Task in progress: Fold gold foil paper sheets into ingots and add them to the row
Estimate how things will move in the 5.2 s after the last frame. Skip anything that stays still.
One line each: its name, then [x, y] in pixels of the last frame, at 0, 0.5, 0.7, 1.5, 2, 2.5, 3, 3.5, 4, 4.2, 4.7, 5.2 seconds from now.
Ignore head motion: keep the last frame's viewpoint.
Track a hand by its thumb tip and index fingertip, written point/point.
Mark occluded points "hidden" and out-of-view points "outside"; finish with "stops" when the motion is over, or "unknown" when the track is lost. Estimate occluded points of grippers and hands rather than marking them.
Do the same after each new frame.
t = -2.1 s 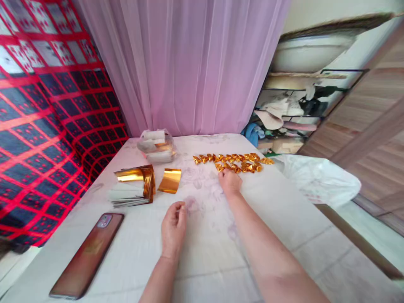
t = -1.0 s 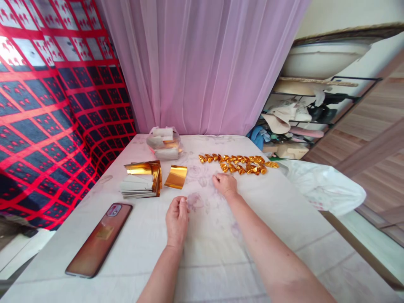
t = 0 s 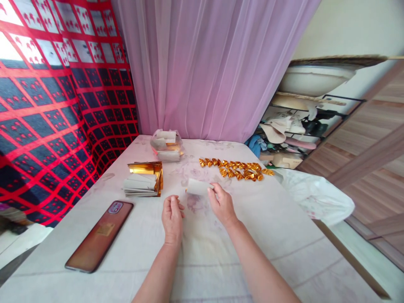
gold foil paper sheet: [198, 187] [207, 223] [210, 224] [209, 224] [212, 230] [213, 226] [215, 232] [218, 229] [219, 227] [220, 229] [220, 237] [219, 249]
left hand: [174, 196]/[178, 199] [183, 199]/[185, 196] [203, 214]/[206, 210] [194, 223]/[195, 213] [183, 236]/[182, 223] [182, 236]/[181, 224] [194, 246]/[201, 224] [202, 240]/[204, 232] [203, 240]/[205, 216] [203, 240]/[205, 216] [204, 251]/[212, 227] [212, 263]/[215, 254]
right hand: [210, 189]/[206, 188] [215, 204]/[213, 206] [215, 204]/[214, 197] [221, 233]/[210, 224] [224, 241]/[215, 230] [221, 241]/[214, 237] [225, 245]/[217, 244] [229, 240]/[225, 245] [230, 240]/[224, 241] [230, 239]/[225, 241] [228, 238]/[226, 238] [228, 238]/[225, 244]

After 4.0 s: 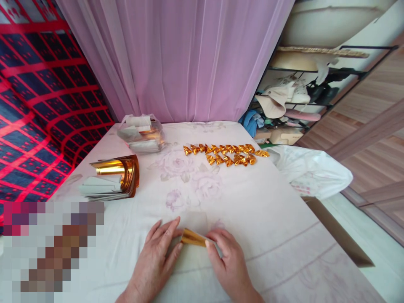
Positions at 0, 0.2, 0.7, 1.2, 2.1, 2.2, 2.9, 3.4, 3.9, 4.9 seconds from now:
gold foil paper sheet: [194, 232] [195, 234] [195, 239] [194, 250] [195, 245] [196, 245] [195, 257] [195, 258] [196, 259] [195, 256]
left hand: [179, 243]/[181, 218] [179, 244]/[180, 219] [180, 255]/[187, 231] [188, 270]/[193, 256] [197, 281]/[202, 250] [198, 282]/[202, 252] [185, 243]/[186, 245] [186, 245]/[186, 248] [186, 244]/[186, 247] [186, 240]/[186, 245]
right hand: [210, 240]/[204, 241] [210, 240]/[205, 240] [209, 237]/[207, 237] [208, 238]/[207, 242] [209, 236]/[207, 230] [209, 236]/[208, 233] [207, 243]/[205, 229] [208, 244]/[204, 232] stops

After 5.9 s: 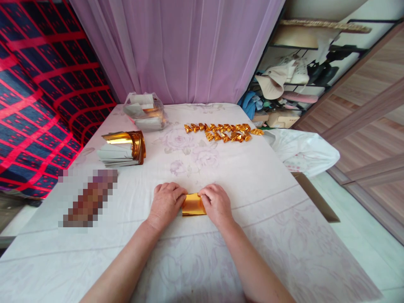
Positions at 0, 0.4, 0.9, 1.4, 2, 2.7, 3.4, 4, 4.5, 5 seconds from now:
left hand: [184, 194]/[187, 196] [184, 202]/[186, 197] [192, 211]/[196, 206] [191, 217]/[193, 207] [191, 218]/[192, 206] [184, 203]/[186, 198] [183, 195]/[182, 195] [182, 193]/[182, 195] stops
right hand: [204, 194]/[199, 197] [205, 195]/[197, 197] [205, 196]/[197, 198] [203, 197]/[197, 198] [202, 198]/[198, 197] [202, 198]/[197, 197] [202, 198]/[197, 197] [202, 199]/[197, 197] [199, 201]/[196, 198] [197, 202]/[192, 203]

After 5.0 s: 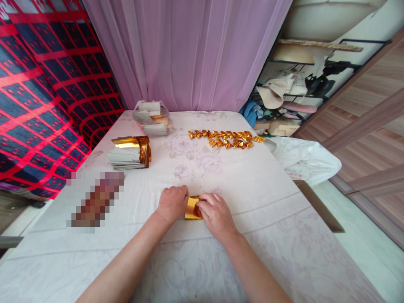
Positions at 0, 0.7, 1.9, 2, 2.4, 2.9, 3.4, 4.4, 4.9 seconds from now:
left hand: [184, 194]/[184, 197] [186, 205]/[187, 204] [188, 218]/[188, 214] [188, 218]/[188, 215] [188, 217]/[188, 214] [188, 218]/[188, 214] [193, 216]/[190, 213] [182, 219]/[187, 214] [183, 218]/[192, 208]
right hand: [201, 206]/[195, 207] [198, 214]/[192, 210] [208, 215]/[201, 207] [209, 215]/[203, 206] [218, 210]/[209, 202] [200, 234]/[195, 214] [202, 236]/[195, 216] [210, 233]/[202, 216] [195, 224]/[192, 204]

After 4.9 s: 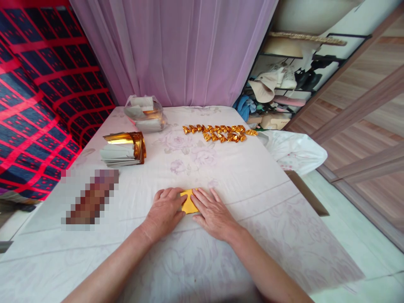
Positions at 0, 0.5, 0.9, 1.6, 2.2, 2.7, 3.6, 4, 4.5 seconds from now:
gold foil paper sheet: [190, 202] [192, 201] [192, 200] [190, 191] stops
left hand: [180, 210]/[188, 200] [180, 211]/[187, 198] [180, 211]/[187, 197] [180, 202]/[185, 188] [184, 201]/[185, 188] stops
right hand: [192, 216]/[188, 197] [201, 215]/[197, 197] [201, 213]/[196, 197] [196, 201]/[193, 189] stops

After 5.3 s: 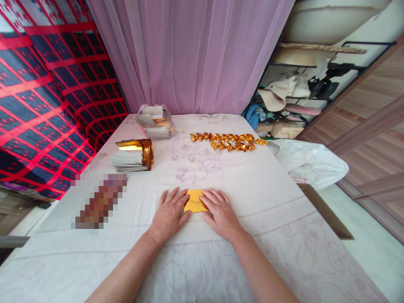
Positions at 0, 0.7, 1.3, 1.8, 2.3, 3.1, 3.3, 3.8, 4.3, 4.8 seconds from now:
right hand: [202, 211]/[198, 199] [202, 211]/[199, 199] [202, 211]/[198, 199] [202, 211]/[198, 199] [202, 211]/[198, 199] [202, 211]/[198, 199] [202, 211]/[198, 199] [204, 211]/[199, 200] [206, 211]/[204, 208] [205, 209]/[203, 208]

